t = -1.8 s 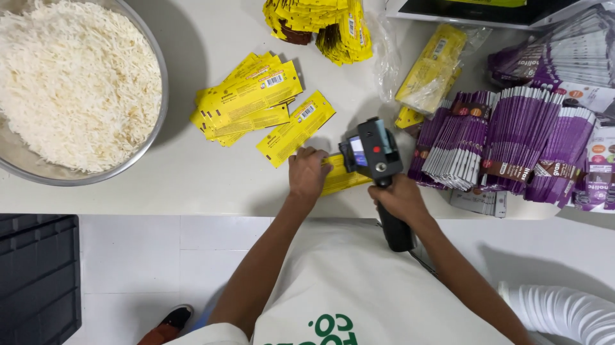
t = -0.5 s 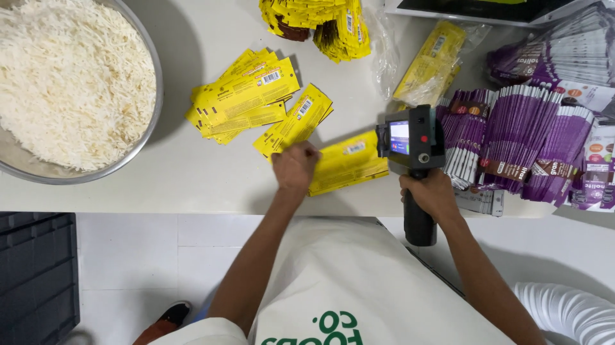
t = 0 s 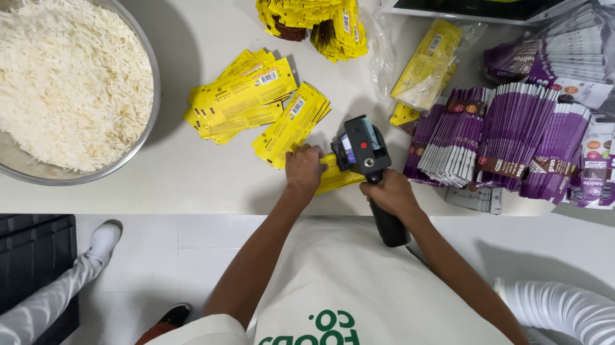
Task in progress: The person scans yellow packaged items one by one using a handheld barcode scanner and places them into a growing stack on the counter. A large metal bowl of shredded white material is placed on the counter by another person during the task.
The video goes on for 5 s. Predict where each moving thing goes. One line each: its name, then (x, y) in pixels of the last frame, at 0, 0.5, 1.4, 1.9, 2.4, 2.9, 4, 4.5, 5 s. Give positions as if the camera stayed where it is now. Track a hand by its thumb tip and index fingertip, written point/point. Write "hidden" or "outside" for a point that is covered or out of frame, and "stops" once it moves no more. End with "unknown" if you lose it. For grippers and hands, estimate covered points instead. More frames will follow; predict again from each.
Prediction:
black handheld scanner: (370, 167) (391, 163) (400, 165) (370, 166) (398, 164) (404, 158) (428, 163) (430, 167) (373, 167)
yellow packet: (342, 169) (284, 121) stops
yellow packet: hidden (342, 169) (299, 127) (298, 130) hidden hidden hidden hidden hidden
yellow packet: hidden hidden (341, 170) (341, 170) (300, 131) (300, 130) hidden hidden hidden
yellow packet: hidden hidden hidden hidden (343, 170) (344, 166) (301, 129) hidden hidden
yellow packet: hidden hidden hidden hidden hidden hidden (345, 165) (341, 148) (303, 125)
left hand: (325, 166)/(321, 159) (310, 155)/(310, 146) (302, 149)/(299, 141) (324, 169)/(320, 160) (307, 153)/(302, 142) (322, 163)/(321, 158) (332, 168)/(326, 158) (323, 153)/(324, 148) (326, 166)/(323, 157)
right hand: (361, 189)/(368, 191) (372, 187)/(378, 194) (380, 188)/(389, 195) (360, 190)/(367, 193) (377, 186)/(384, 193) (384, 183)/(393, 188) (396, 183)/(414, 182) (401, 182)/(415, 182) (364, 190)/(370, 192)

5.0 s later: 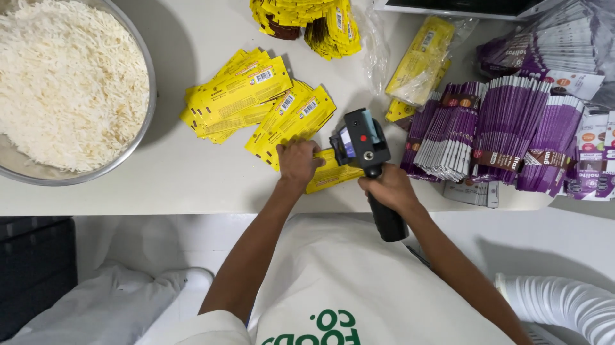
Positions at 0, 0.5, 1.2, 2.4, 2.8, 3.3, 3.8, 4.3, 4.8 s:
black handheld scanner: (368, 161) (421, 151) (420, 158) (411, 153) (423, 157) (423, 157) (425, 157) (432, 157) (425, 154)
yellow packet: (342, 166) (341, 159) (331, 136) (303, 119) (303, 119) (303, 119) hidden hidden hidden
yellow packet: hidden hidden (341, 165) (284, 114) (277, 118) stops
yellow packet: hidden hidden hidden (340, 163) (340, 163) (340, 157) (296, 126) stops
left hand: (322, 162)/(319, 153) (318, 158)/(318, 157) (312, 151)/(312, 145) (277, 138)/(265, 122) (336, 163)/(331, 151) (330, 158)/(329, 150) (339, 168)/(339, 147) (343, 175)/(342, 152) (335, 162)/(329, 168)
right hand: (359, 184)/(366, 186) (399, 171)/(414, 174) (394, 177)/(409, 185) (387, 178)/(395, 184) (398, 181)/(409, 188) (394, 178)/(411, 181) (400, 180)/(413, 182) (400, 178)/(417, 177) (397, 177)/(411, 176)

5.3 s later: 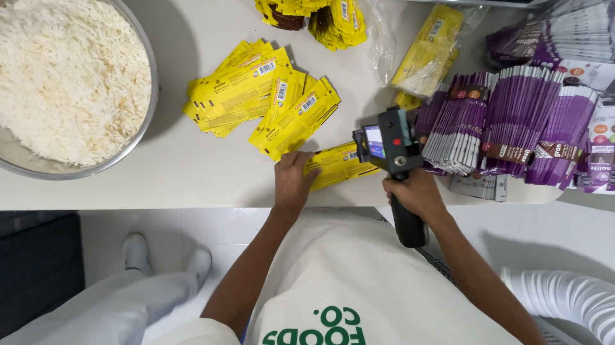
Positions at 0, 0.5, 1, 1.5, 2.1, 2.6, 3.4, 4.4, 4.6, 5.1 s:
black handheld scanner: (397, 163) (365, 161) (387, 157) (395, 151) (360, 161) (413, 151) (411, 148) (358, 164) (382, 156) (413, 154)
yellow packet: (340, 163) (337, 166) (295, 122) (294, 123) hidden hidden hidden hidden hidden hidden
yellow packet: hidden hidden (336, 164) (336, 163) (296, 127) hidden hidden hidden hidden hidden
yellow packet: hidden hidden hidden hidden (337, 165) (303, 128) (296, 130) hidden hidden hidden
yellow packet: hidden hidden hidden hidden hidden (334, 164) (336, 162) (298, 128) stops
yellow packet: hidden hidden hidden hidden hidden hidden hidden (336, 166) (336, 166) (333, 153)
left hand: (318, 170)/(314, 157) (317, 172)/(313, 160) (304, 150)/(297, 138) (317, 164)/(315, 161) (320, 169)/(317, 156) (282, 143)/(276, 126) (319, 168)/(315, 158) (320, 169)/(316, 158) (320, 170)/(315, 161) (309, 160)/(307, 160)
right hand: (382, 185)/(388, 192) (354, 187)/(366, 186) (368, 183)/(376, 188) (376, 177)/(384, 183) (350, 188)/(359, 188) (389, 176)/(399, 183) (389, 175)/(398, 181) (349, 189)/(356, 190) (367, 184)/(375, 186) (383, 176)/(402, 175)

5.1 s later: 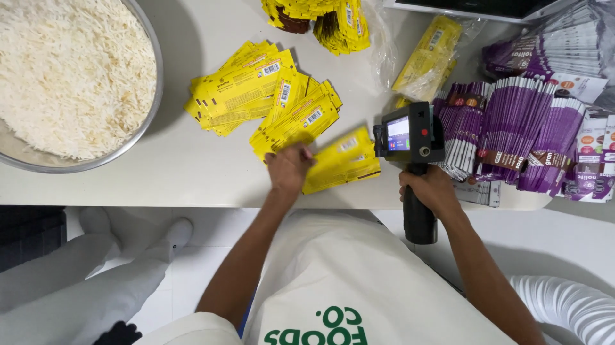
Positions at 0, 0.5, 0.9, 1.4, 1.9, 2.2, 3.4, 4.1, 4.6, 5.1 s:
black handheld scanner: (415, 157) (361, 164) (405, 154) (400, 159) (380, 159) (401, 158) (363, 166) (415, 158) (412, 158) (362, 168)
yellow packet: (334, 155) (299, 129) (299, 129) hidden hidden hidden hidden hidden hidden hidden
yellow packet: hidden (338, 166) (338, 166) (300, 126) (300, 129) hidden hidden hidden hidden hidden
yellow packet: hidden hidden hidden (338, 167) (338, 167) (302, 128) (301, 134) hidden hidden hidden
yellow packet: hidden hidden hidden hidden hidden hidden hidden (339, 165) (310, 130) (301, 126)
left hand: (311, 162)/(309, 161) (322, 170)/(318, 158) (318, 171)/(314, 161) (297, 147)/(295, 141) (320, 169)/(318, 161) (294, 150)/(289, 136) (323, 172)/(318, 160) (319, 171)/(316, 163) (285, 142)/(281, 139) (321, 173)/(315, 165)
right hand: (386, 178)/(403, 178) (353, 190)/(359, 189) (386, 178)/(393, 184) (382, 183)/(389, 189) (366, 184)/(372, 187) (382, 183)/(389, 188) (354, 192)/(360, 192) (394, 178)/(402, 185) (391, 180)/(401, 187) (354, 194)/(361, 192)

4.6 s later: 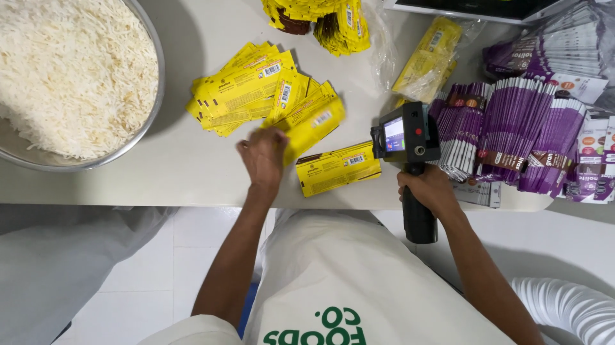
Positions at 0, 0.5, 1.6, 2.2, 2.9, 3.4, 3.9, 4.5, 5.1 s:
black handheld scanner: (412, 157) (362, 167) (405, 157) (367, 167) (418, 158) (363, 168) (422, 154) (437, 154) (427, 151)
yellow packet: (338, 168) (338, 168) (339, 165) (298, 128) (298, 128) hidden hidden hidden hidden
yellow packet: hidden hidden hidden (339, 169) (314, 140) (301, 132) hidden hidden hidden
yellow packet: hidden hidden hidden hidden (338, 169) (338, 169) (310, 133) (303, 137) (303, 137)
left hand: (286, 141)/(282, 138) (321, 173)/(316, 165) (313, 166)/(310, 165) (322, 174)/(315, 166) (292, 151)/(285, 141) (321, 172)/(315, 165) (286, 145)/(282, 136) (347, 176)/(343, 153) (327, 171)/(340, 182)
right hand: (390, 179)/(401, 187) (354, 193)/(361, 191) (389, 181)/(394, 187) (359, 192)/(365, 196) (394, 178)/(403, 187) (357, 192)/(364, 193) (397, 173)/(407, 186) (411, 179)/(419, 175) (403, 179)/(409, 181)

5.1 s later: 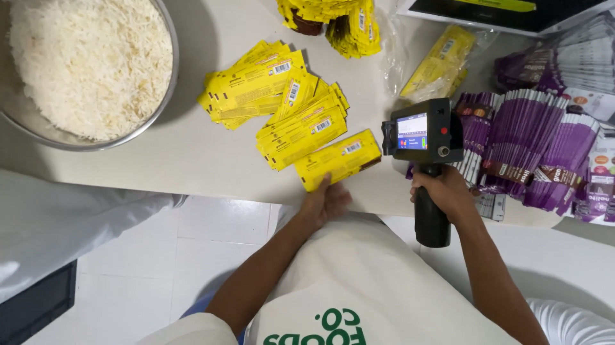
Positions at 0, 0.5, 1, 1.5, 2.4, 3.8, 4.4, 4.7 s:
black handheld scanner: (428, 156) (371, 161) (391, 152) (411, 157) (410, 159) (403, 147) (372, 152) (413, 141)
yellow packet: (338, 159) (337, 164) (339, 162) (339, 162) (338, 164) (300, 128) hidden hidden
yellow packet: hidden hidden hidden hidden hidden (340, 161) (302, 133) (302, 133)
left hand: (328, 171)/(340, 183) (319, 168)/(314, 159) (317, 167)/(313, 162) (315, 165)/(313, 163) (311, 168)/(314, 169) (314, 165)/(312, 163) (318, 167)/(315, 159) (314, 162)/(313, 161)
right hand: (401, 183)/(408, 186) (362, 185)/(373, 186) (377, 177)/(387, 177) (388, 182)/(398, 189) (387, 185)/(396, 188) (389, 168)/(399, 172) (365, 176)/(372, 176) (397, 168)/(402, 173)

